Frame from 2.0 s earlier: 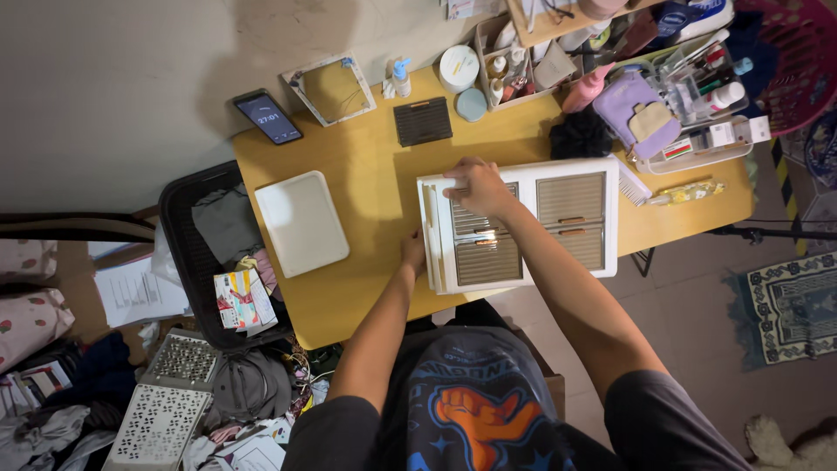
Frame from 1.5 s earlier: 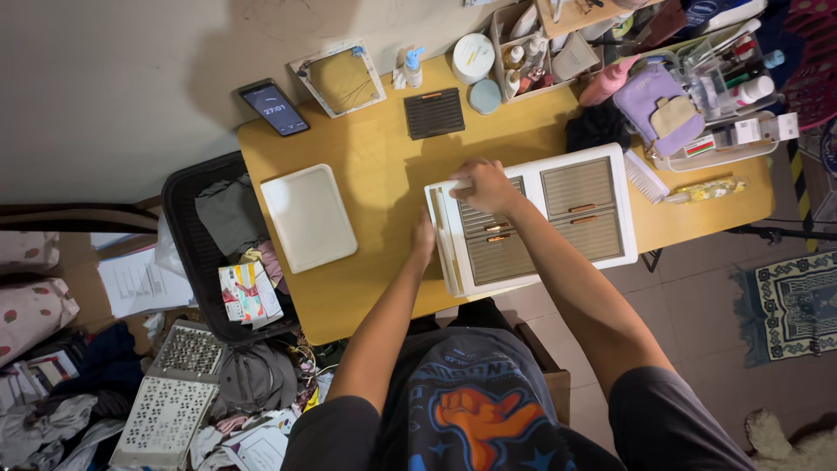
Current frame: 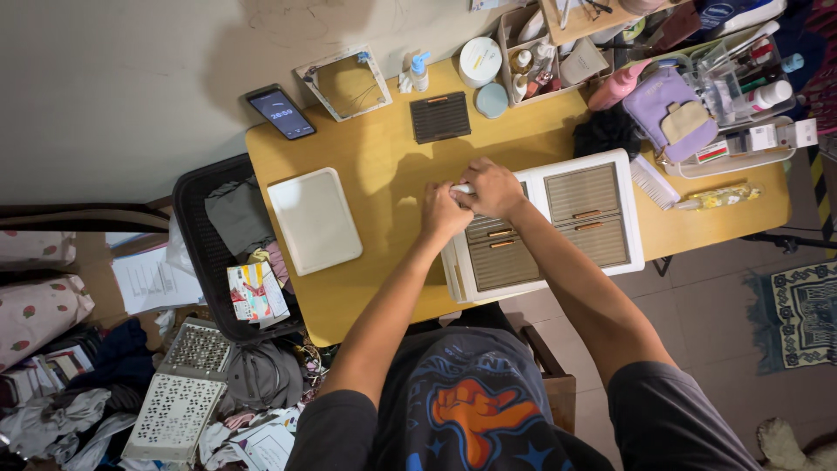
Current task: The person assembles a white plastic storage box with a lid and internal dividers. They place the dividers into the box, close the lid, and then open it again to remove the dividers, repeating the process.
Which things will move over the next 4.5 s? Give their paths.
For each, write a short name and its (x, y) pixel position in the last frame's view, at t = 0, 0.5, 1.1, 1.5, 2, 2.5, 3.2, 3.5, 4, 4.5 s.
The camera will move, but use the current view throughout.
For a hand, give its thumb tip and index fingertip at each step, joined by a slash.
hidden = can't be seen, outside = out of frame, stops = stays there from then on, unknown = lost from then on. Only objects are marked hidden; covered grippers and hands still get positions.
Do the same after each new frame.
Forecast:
white plastic storage cabinet with brown doors: (547, 224) (545, 225) (548, 223) (549, 224) (558, 224) (556, 221) (556, 218) (556, 218) (560, 211) (563, 211)
white folded plastic cabinet section: (455, 255) (454, 256) (456, 257) (455, 250) (450, 252) (449, 245) (447, 239) (435, 229) (441, 230) (445, 224)
ribbed translucent brown door panel: (490, 225) (489, 226) (490, 226) (492, 223) (498, 224) (499, 224) (507, 219) (507, 219) (520, 207) (525, 207)
left hand: (462, 200)/(455, 185) (463, 205)/(457, 186) (466, 202)/(465, 190) (454, 196)/(452, 190) (467, 208)/(458, 178) (469, 202)/(461, 176) (471, 218)/(462, 191) (481, 283)/(482, 258) (484, 290)/(490, 268) (481, 281)/(496, 268)
right hand: (452, 196)/(464, 184) (455, 195)/(464, 184) (458, 197)/(462, 184) (461, 193)/(467, 181) (464, 189)/(473, 179) (465, 185)/(472, 176) (484, 192)/(499, 169) (521, 246)/(554, 234) (510, 257)/(553, 271) (503, 256)/(499, 256)

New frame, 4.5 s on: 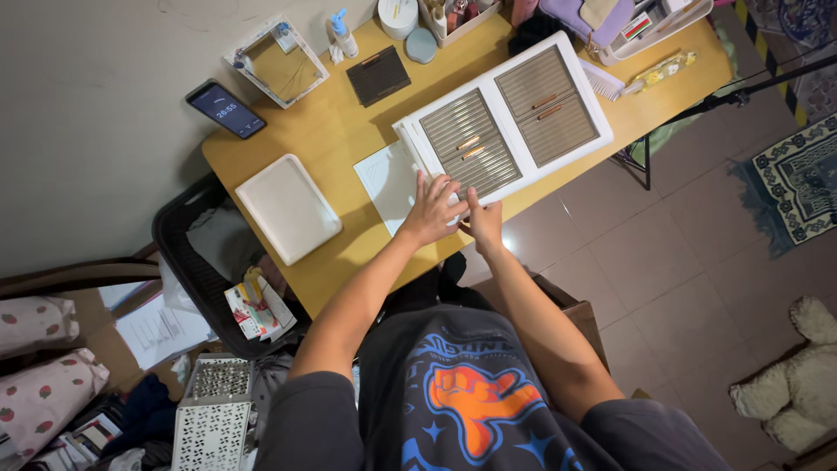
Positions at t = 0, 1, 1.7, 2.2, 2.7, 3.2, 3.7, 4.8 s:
white plastic storage cabinet with brown doors: (507, 126) (504, 128) (507, 132) (508, 126) (505, 131) (513, 144) (512, 151) (516, 157)
white folded plastic cabinet section: (407, 178) (405, 179) (402, 181) (402, 180) (414, 191) (414, 197) (424, 196) (410, 187)
ribbed translucent brown door panel: (458, 120) (456, 121) (458, 123) (459, 118) (458, 123) (467, 139) (463, 149) (463, 176)
left hand: (456, 224)/(465, 205) (454, 226)/(459, 211) (460, 214)/(452, 193) (428, 165)/(401, 160) (385, 199)/(366, 211) (386, 203)/(370, 201) (382, 145)/(395, 156) (404, 148)/(400, 144)
right hand: (468, 191)/(467, 193) (470, 189)/(467, 195) (470, 195)/(473, 200) (458, 215)/(489, 212) (513, 160)/(560, 133) (570, 79)/(593, 69) (573, 56)/(580, 73) (611, 92)/(600, 98)

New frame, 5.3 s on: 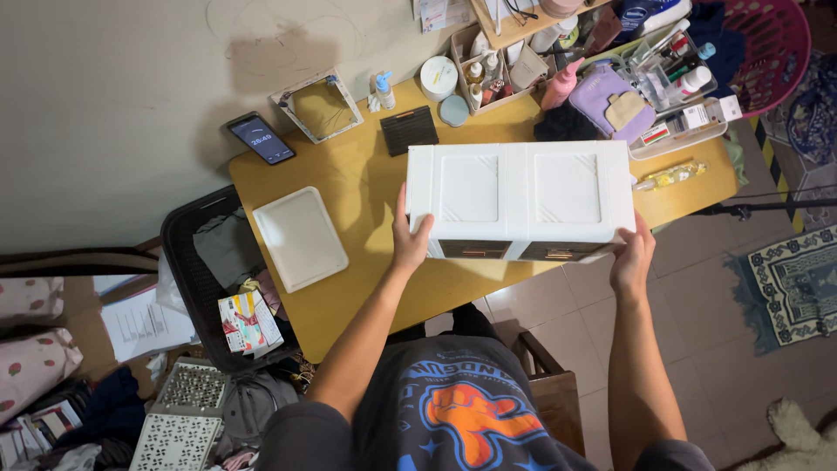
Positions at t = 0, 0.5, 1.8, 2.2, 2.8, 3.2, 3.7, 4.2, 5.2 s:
white plastic storage cabinet with brown doors: (526, 199) (523, 218) (531, 220) (534, 219) (537, 212) stops
white folded plastic cabinet section: (421, 200) (423, 215) (422, 231) (416, 228) (389, 232) (398, 205) (397, 222) (383, 236) (316, 244)
left hand: (429, 216)/(406, 184) (436, 240)/(409, 208) (433, 195)/(424, 175) (414, 191)/(404, 178) (369, 233)/(359, 208) (382, 273)/(386, 245) (376, 289)/(364, 255) (332, 252)/(332, 237) (269, 258)/(268, 257)
right hand: (626, 233)/(620, 203) (608, 256)/(602, 225) (446, 190)/(453, 176) (449, 189)/(456, 176) (422, 245)/(437, 218) (403, 200)/(388, 210) (403, 242)/(398, 225) (404, 257)/(388, 231) (320, 244)/(319, 227)

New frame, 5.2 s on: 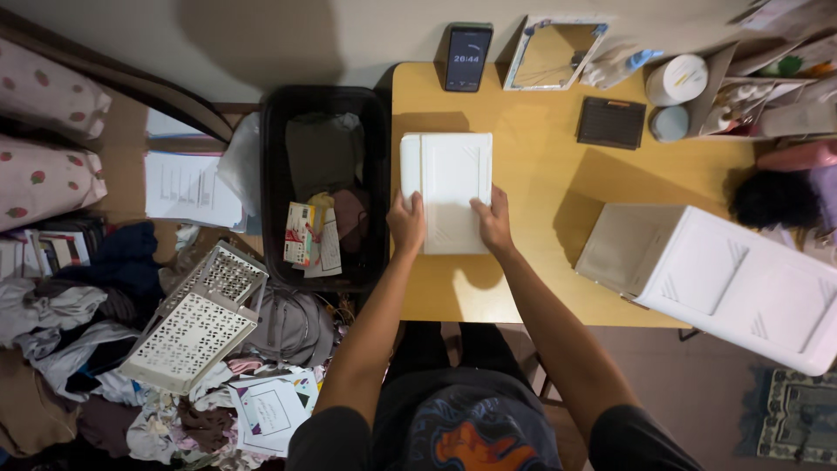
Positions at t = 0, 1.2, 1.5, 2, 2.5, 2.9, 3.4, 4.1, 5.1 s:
white plastic storage cabinet with brown doors: (723, 281) (723, 281) (723, 281) (708, 285) (702, 283) (704, 287) (698, 294) (642, 291) (648, 288)
ribbed translucent brown door panel: hidden hidden hidden hidden hidden hidden (668, 323) (627, 273) (627, 261)
left hand: (417, 192)/(408, 187) (479, 181)/(466, 151) (560, 213)/(555, 187) (636, 256)/(625, 239) (652, 265)/(646, 273) (637, 282)/(617, 294) (635, 252)/(640, 256) (593, 214)/(604, 227) (594, 236)/(593, 245)
right hand: (475, 203)/(478, 182) (504, 225)/(543, 204) (586, 275)/(637, 264) (764, 337)/(824, 352) (817, 348)/(836, 353) (824, 369)/(812, 366) outside (793, 282)/(809, 295) (754, 292)/(802, 288)

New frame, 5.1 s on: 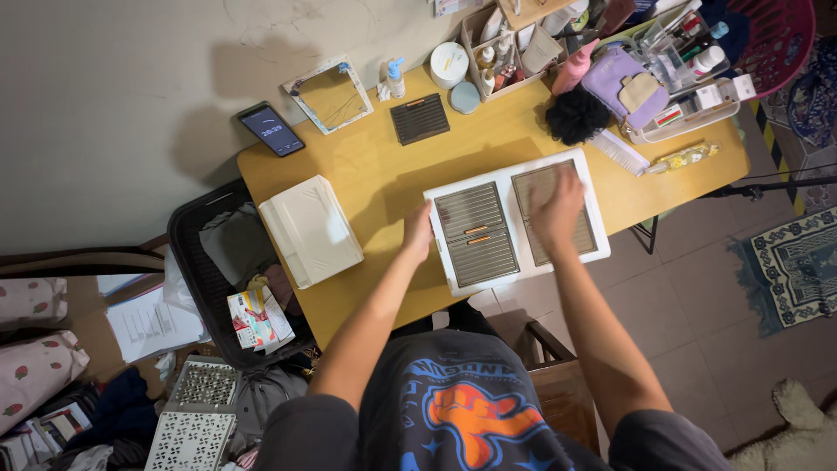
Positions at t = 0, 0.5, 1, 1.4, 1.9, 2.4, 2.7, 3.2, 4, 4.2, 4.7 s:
white plastic storage cabinet with brown doors: (517, 221) (517, 221) (516, 223) (513, 223) (511, 224) (509, 225) (510, 225) (508, 226) (507, 225) (500, 235) (500, 235)
ribbed translucent brown door panel: (469, 209) (468, 208) (466, 209) (462, 209) (460, 207) (460, 208) (460, 208) (459, 191) (462, 197) (460, 202) (457, 189)
left hand: (431, 203)/(439, 211) (438, 207)/(439, 206) (433, 201)/(440, 203) (432, 202)/(438, 202) (433, 203)/(434, 206) (433, 204)/(434, 208) (428, 210)/(433, 209) (425, 208)/(433, 213) (436, 209)/(431, 213) (436, 205)/(432, 211) (419, 205)/(412, 199)
right hand: (534, 185)/(557, 164) (468, 237)/(469, 231) (464, 235)/(470, 227) (472, 226)/(471, 216) (471, 218)/(464, 207) (472, 216)/(467, 208) (474, 217)/(469, 208) (465, 196)/(476, 178) (463, 201)/(475, 189) (464, 202)/(473, 188) (457, 201)/(457, 179)

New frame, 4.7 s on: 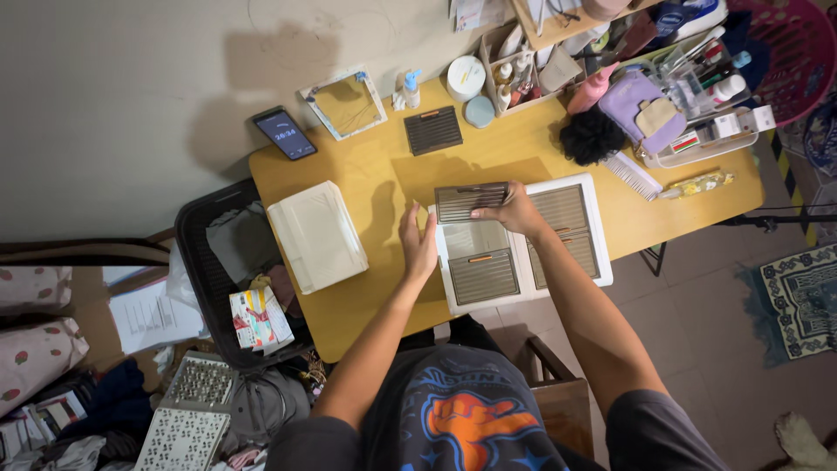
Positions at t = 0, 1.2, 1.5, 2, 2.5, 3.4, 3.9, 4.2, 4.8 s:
ribbed translucent brown door panel: (471, 203) (513, 170) (503, 146) (499, 140) (495, 140) (504, 160) stops
left hand: (430, 216)/(424, 209) (480, 175)/(472, 138) (477, 153)/(478, 138) (482, 149)/(477, 147) (479, 149)/(477, 147) (460, 241)/(458, 221) (436, 281)/(436, 270) (437, 281)/(434, 274) (443, 282)/(450, 285)
right hand: (471, 215)/(471, 192) (552, 159)/(543, 154) (531, 132)/(537, 127) (524, 133)/(524, 129) (521, 132)/(521, 127) (538, 254)/(550, 228) (520, 304)/(531, 283) (513, 300)/(520, 280) (504, 267)/(496, 246)

